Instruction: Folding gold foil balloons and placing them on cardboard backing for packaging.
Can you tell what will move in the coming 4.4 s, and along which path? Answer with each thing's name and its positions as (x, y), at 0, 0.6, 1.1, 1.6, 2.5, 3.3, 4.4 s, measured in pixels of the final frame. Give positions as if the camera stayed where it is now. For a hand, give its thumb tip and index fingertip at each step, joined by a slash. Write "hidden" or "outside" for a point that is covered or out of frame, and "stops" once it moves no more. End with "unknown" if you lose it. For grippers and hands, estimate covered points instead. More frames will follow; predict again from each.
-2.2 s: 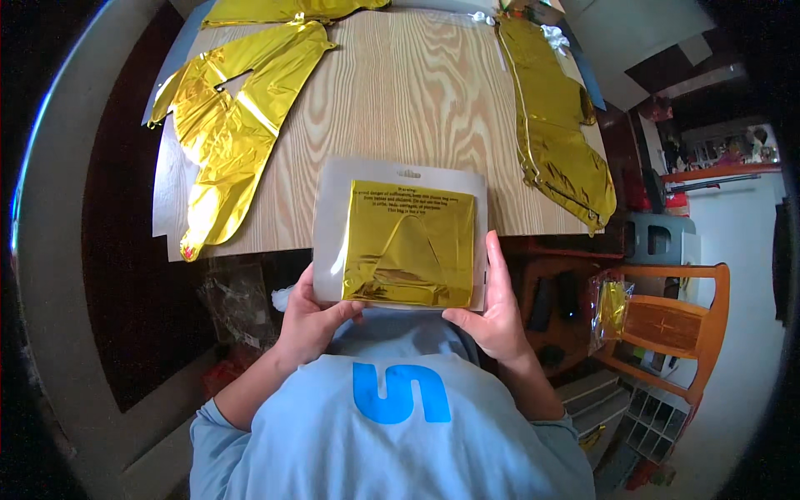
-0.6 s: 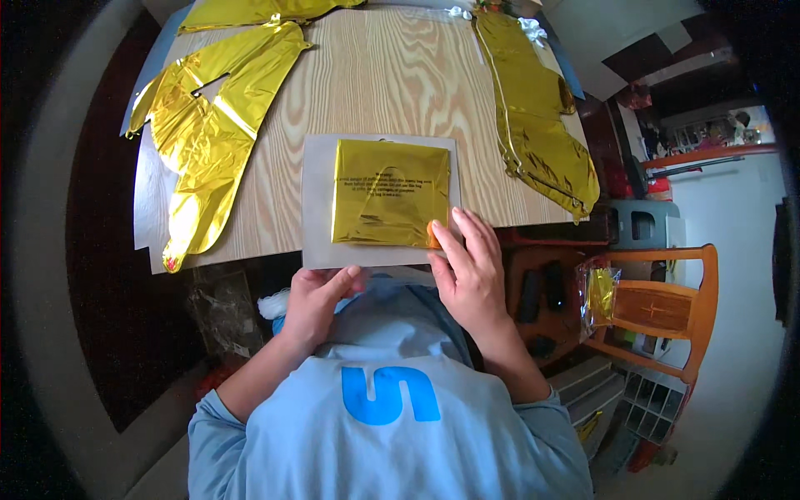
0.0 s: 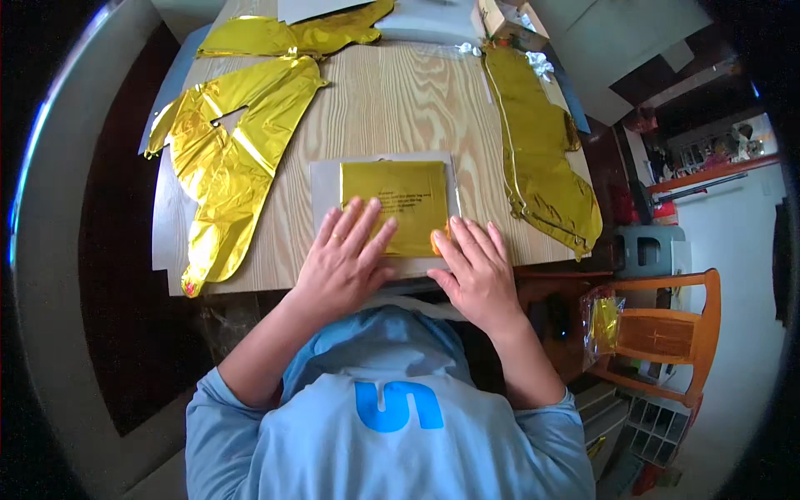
clear plastic straw: hidden hidden (450, 56) (449, 103) (434, 288) (462, 229) (462, 219)
left hand: (387, 274)/(392, 219) (380, 284)/(385, 223) (378, 278)/(389, 218) (374, 276)/(383, 244) (384, 263)/(386, 245) (385, 265)/(388, 250) (401, 271)/(421, 258)
right hand: (432, 274)/(440, 235) (439, 273)/(449, 240) (472, 69)/(475, 66) (495, 100)/(499, 100) (456, 292)/(463, 293) (459, 259)/(469, 250) (461, 281)/(470, 275)

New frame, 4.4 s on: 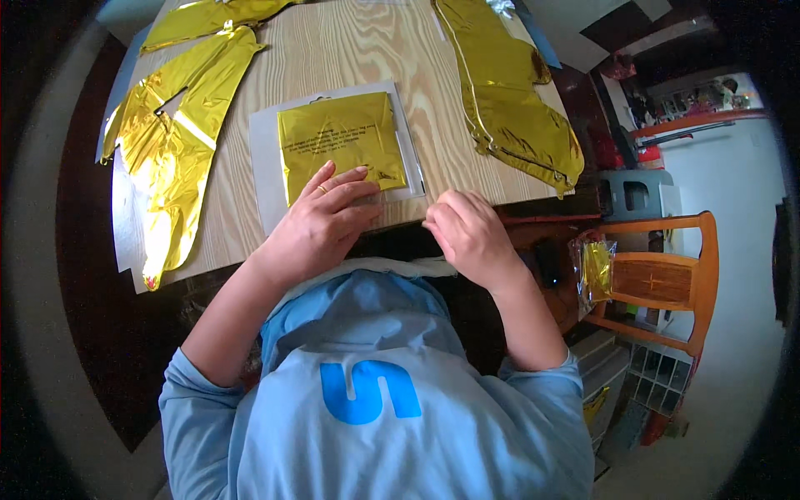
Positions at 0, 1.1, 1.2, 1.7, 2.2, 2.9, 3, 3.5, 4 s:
bagged folded gold balloon on cardboard: (335, 152) (333, 152) (331, 154) (325, 169) (334, 162) (349, 172) (348, 177) (337, 175) (350, 203)
clear plastic straw: (411, 154) (386, 148) (386, 148) (386, 148) (386, 148) (386, 148) (386, 148) (394, 144) (412, 161)
thin adhesive liner strip: hidden (396, 228) (386, 232) (188, 304) hidden hidden hidden hidden hidden
left hand: (359, 226)/(379, 209) (372, 249)/(376, 235) (364, 250)/(366, 239) (192, 320)/(197, 322) (204, 337)/(206, 339) (286, 266)/(283, 236) (293, 261)/(295, 241) (273, 249)/(264, 221) (294, 272)/(307, 235)
right hand: (428, 229)/(436, 221) (408, 234)/(418, 224) (404, 228)/(415, 221) (405, 210)/(412, 202) (419, 213)/(426, 199) (416, 237)/(412, 223) (418, 237)/(417, 224) (414, 212)/(426, 191) (448, 228)/(461, 209)

